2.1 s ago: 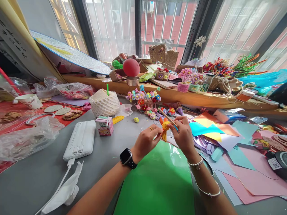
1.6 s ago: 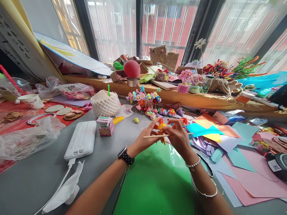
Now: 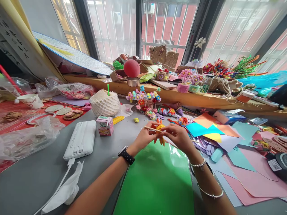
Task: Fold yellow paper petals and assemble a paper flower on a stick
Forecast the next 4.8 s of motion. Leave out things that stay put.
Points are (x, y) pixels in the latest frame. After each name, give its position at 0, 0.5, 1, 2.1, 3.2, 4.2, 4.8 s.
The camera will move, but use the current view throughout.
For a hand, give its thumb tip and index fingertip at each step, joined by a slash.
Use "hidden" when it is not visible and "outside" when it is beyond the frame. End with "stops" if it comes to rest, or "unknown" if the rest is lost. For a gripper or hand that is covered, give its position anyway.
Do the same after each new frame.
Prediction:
thin wooden stick: (154, 130) (156, 126) (165, 131) hidden (155, 131) (153, 133) (153, 133)
left hand: (163, 135)/(160, 127) (163, 132)/(161, 124) (158, 131)/(160, 130) (159, 133)/(159, 134) (148, 119)/(152, 120) (152, 126)/(158, 122) (153, 125)/(159, 121)
right hand: (162, 133)/(161, 132) (164, 130)/(160, 128) (161, 133)/(159, 132) (160, 133)/(162, 136) (161, 133)/(164, 135) (159, 134)/(163, 136) (159, 135)/(168, 133)

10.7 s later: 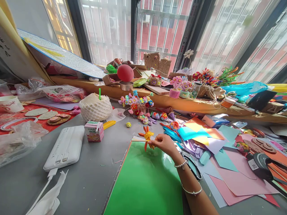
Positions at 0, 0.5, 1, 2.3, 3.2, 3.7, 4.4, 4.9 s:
thin wooden stick: (143, 139) (143, 141) (142, 139) (140, 144) (138, 143) (138, 143) (144, 135) (148, 129)
right hand: (148, 142)/(157, 147) (148, 142)/(157, 147) (149, 141)/(157, 146) (148, 142)/(154, 146) (146, 142)/(153, 144) (146, 142)/(152, 144) (148, 142)/(150, 145) (151, 138)/(153, 140)

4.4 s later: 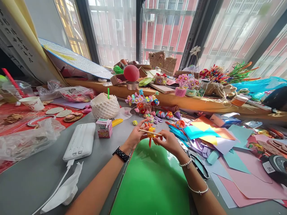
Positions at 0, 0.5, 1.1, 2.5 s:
thin wooden stick: (150, 133) (154, 127) (152, 128) (152, 133)
left hand: (149, 127)/(149, 119) (156, 135)/(151, 119) (154, 135)/(153, 125) (103, 129)/(105, 119)
right hand: (153, 139)/(156, 142) (157, 135)/(159, 138) (154, 137)/(157, 139) (160, 137)/(160, 139)

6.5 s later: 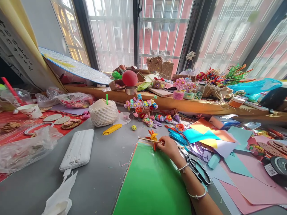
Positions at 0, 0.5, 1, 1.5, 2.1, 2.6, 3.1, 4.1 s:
small white tissue sheet: (123, 118) (123, 118) (123, 118) (123, 118) (123, 118) (123, 117) (123, 118) (130, 120)

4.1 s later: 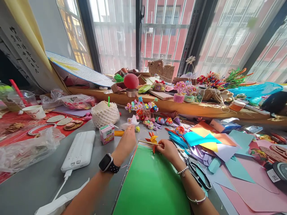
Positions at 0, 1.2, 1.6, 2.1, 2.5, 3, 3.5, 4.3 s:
small white tissue sheet: (130, 122) (118, 153) (120, 148) (123, 134) (124, 133) (124, 133) (126, 129) (128, 138)
left hand: (132, 133)/(136, 127) (129, 170)/(129, 154) (129, 159)/(127, 143) (131, 138)/(129, 128) unknown

